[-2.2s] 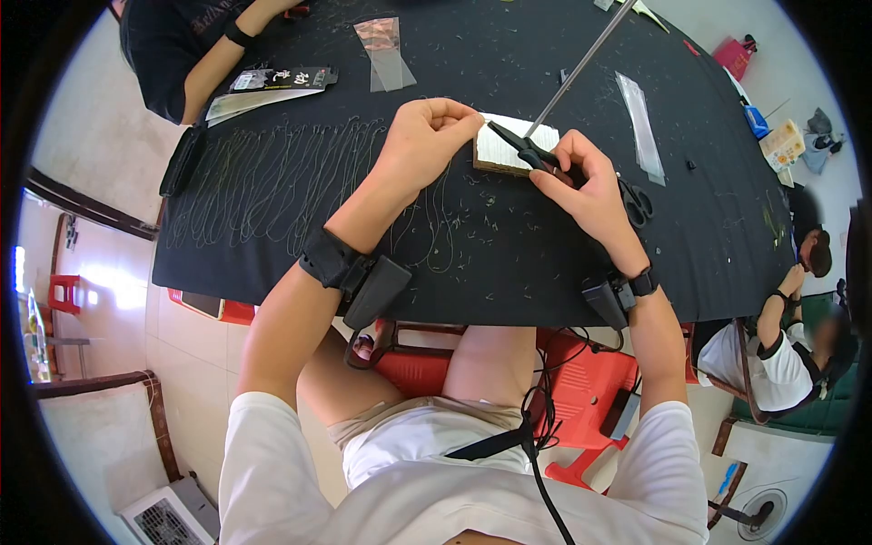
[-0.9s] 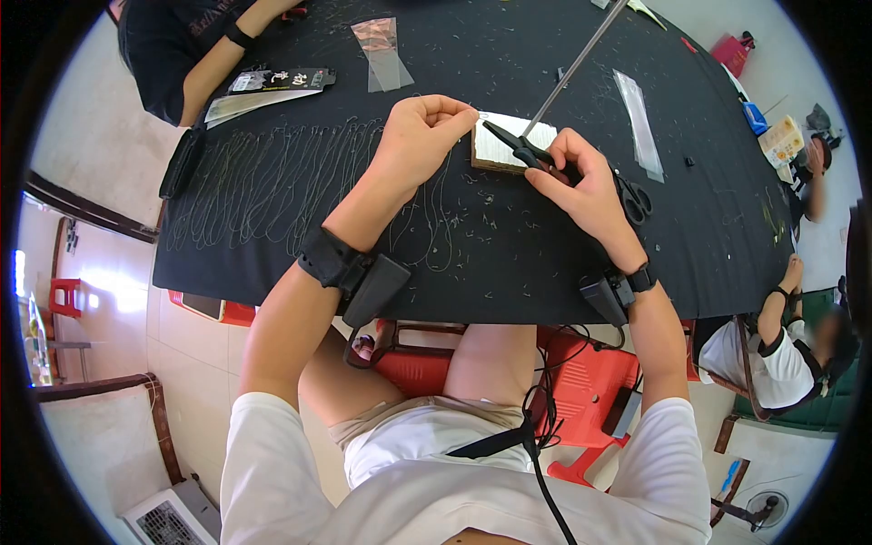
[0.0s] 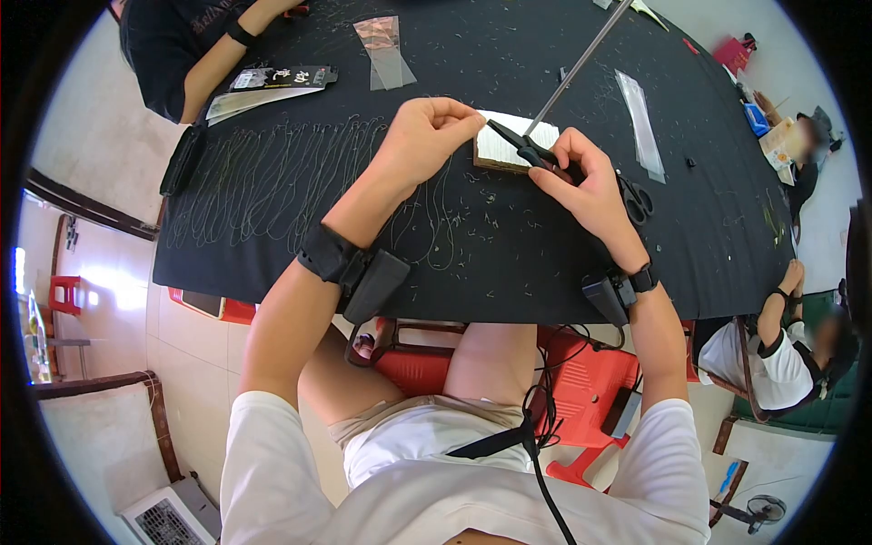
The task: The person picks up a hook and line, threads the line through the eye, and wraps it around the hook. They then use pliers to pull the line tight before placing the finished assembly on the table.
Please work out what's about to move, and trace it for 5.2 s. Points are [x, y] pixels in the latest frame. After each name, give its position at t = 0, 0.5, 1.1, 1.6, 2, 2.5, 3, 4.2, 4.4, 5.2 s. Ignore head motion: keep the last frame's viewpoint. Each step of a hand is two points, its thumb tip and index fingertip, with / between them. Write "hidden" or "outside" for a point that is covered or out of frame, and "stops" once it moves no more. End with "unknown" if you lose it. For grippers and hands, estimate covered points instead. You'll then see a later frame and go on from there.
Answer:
fishing hook with line: [485, 119] [484, 117] [486, 115] [485, 116] [487, 121] [487, 116] [488, 120] [472, 103] [492, 128] [490, 130]
left hand: [482, 124]/[477, 125] [482, 113]/[481, 114] [481, 116]/[482, 118] [480, 117]/[479, 120] [483, 123]/[480, 123] [482, 117]/[480, 118] [481, 123]/[480, 124] [470, 109]/[469, 110] [482, 131]/[480, 133] [483, 132]/[481, 133]

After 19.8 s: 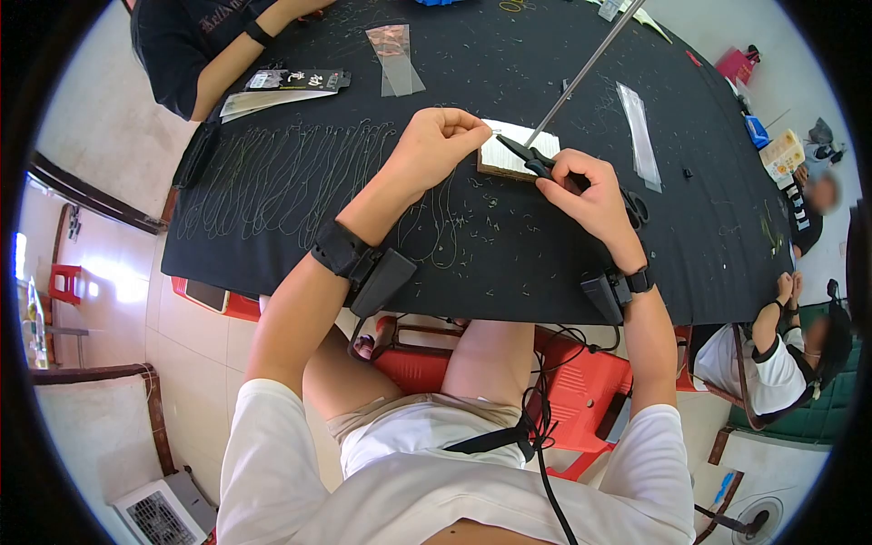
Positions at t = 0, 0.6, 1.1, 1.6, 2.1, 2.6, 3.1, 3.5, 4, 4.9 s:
right hand: [544, 185]/[564, 187] [543, 185]/[565, 188] [542, 184]/[565, 188] [541, 184]/[567, 188] [543, 182]/[565, 186] [541, 184]/[565, 188] [541, 185]/[566, 189] [542, 184]/[566, 188] [541, 184]/[566, 188] [537, 181]/[543, 161]

